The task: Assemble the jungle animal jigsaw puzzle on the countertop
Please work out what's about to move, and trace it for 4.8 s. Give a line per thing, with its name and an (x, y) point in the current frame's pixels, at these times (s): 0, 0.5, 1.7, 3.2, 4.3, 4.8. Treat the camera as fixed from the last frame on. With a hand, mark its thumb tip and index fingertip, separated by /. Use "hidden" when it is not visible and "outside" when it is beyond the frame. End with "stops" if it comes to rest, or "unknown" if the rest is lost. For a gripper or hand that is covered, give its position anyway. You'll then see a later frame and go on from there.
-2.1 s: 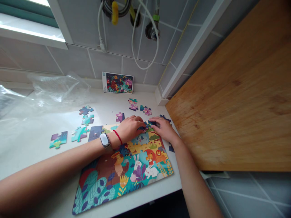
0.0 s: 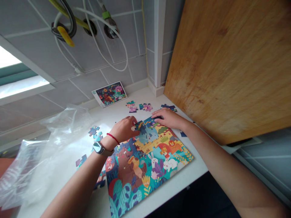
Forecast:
left hand: (137, 131)/(135, 124) (142, 134)/(143, 125) (140, 131)/(142, 125) (141, 132)/(143, 125) (129, 124)/(132, 124) (124, 128)/(131, 120)
right hand: (155, 120)/(150, 120) (155, 119)/(150, 119) (160, 113)/(153, 111) (157, 117)/(152, 114) (168, 96)/(161, 99) (172, 92)/(165, 96)

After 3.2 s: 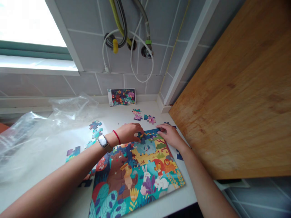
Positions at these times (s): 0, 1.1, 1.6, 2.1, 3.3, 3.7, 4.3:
left hand: (140, 141)/(143, 135) (132, 130)/(134, 131) (125, 132)/(133, 126) (128, 129)/(132, 125) (128, 129)/(132, 126) unknown
right hand: (159, 132)/(155, 128) (175, 117)/(167, 117) (179, 115)/(171, 116) (166, 128)/(163, 123) (165, 128)/(164, 123) (166, 125)/(165, 121) (165, 121)/(166, 120)

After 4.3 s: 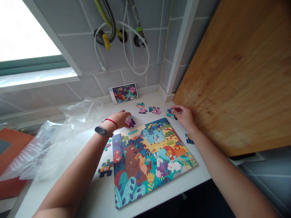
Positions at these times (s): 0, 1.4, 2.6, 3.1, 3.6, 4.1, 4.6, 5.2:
purple and green puzzle piece: hidden hidden (91, 153) (92, 152) (91, 153) (87, 152) (83, 154) (175, 151)
left hand: (128, 126)/(131, 116) (130, 119)/(131, 118) (94, 160)/(92, 146) (92, 157)/(88, 146) (92, 157)/(88, 151) (88, 157)/(80, 146) (82, 156)/(81, 150) (177, 151)/(176, 153)
right hand: (170, 109)/(171, 108) (172, 109)/(173, 107) (174, 108)/(173, 108) (172, 108)/(172, 109) (173, 107)/(172, 107) (175, 106)/(175, 107) (186, 128)/(186, 127) (190, 143)/(185, 141)

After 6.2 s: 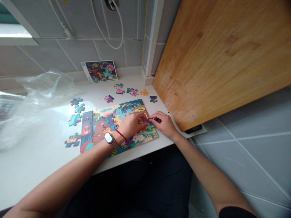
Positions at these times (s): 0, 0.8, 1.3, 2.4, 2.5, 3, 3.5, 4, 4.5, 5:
left hand: (148, 124)/(145, 121) (146, 123)/(145, 120) (146, 124)/(146, 122) (150, 128)/(146, 123) (150, 126)/(146, 124) (142, 110)/(146, 113) (58, 123)/(76, 115) (60, 157)/(57, 141) (73, 146)/(67, 138) (74, 144)/(70, 140)
right hand: (149, 120)/(148, 120) (149, 120)/(148, 120) (156, 115)/(152, 114) (154, 118)/(150, 118) (154, 118)/(150, 118) (154, 118)/(150, 118) (155, 119)/(151, 118) (160, 123)/(157, 121) (160, 125)/(157, 122) (160, 126)/(156, 122)

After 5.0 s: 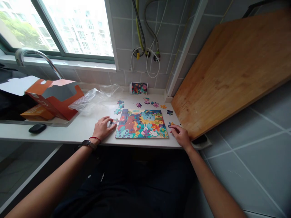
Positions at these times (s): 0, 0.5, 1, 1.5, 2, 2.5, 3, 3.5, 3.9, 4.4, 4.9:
orange and navy striped puzzle piece: (115, 121) (115, 120) (113, 120) (113, 119) (114, 119) (112, 118) (137, 117) (141, 112) (141, 114) (141, 117) (139, 117)
left hand: (115, 124)/(113, 122) (113, 123)/(111, 119) (111, 123)/(111, 118) (112, 123)/(113, 120) (112, 122)/(114, 122) (112, 121)/(112, 121) (135, 120)/(134, 120) (136, 114)/(138, 113) (132, 118)/(135, 118) (132, 120)/(136, 121) (132, 119)/(136, 120)
right hand: (171, 128)/(169, 127) (171, 128)/(168, 127) (171, 129)/(168, 127) (171, 129)/(168, 128) (170, 129)/(168, 128) (170, 129)/(168, 128) (165, 126)/(163, 125) (144, 112)/(143, 112) (144, 113)/(143, 114) (144, 115)/(143, 116) (143, 117)/(141, 118)

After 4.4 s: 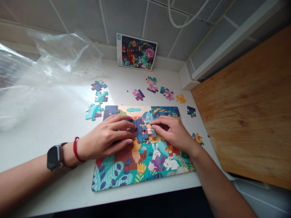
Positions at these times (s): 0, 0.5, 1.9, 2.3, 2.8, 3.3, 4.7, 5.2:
orange and navy striped puzzle piece: (146, 131) (144, 134) (144, 127) (144, 124) (144, 124) (144, 124) (144, 124) hidden
left hand: (128, 140)/(136, 139) (129, 139)/(136, 139) (131, 139)/(137, 138) (130, 140)/(135, 139) (124, 135)/(128, 138) (124, 134)/(123, 142) (127, 134)/(126, 141) (126, 134)/(121, 142)
right hand: (153, 126)/(149, 126) (152, 132)/(146, 133) (150, 119)/(145, 118) (159, 113)/(154, 111) (163, 113)/(158, 112) (168, 111)/(163, 110) (173, 97)/(168, 100) (93, 106)/(95, 99)

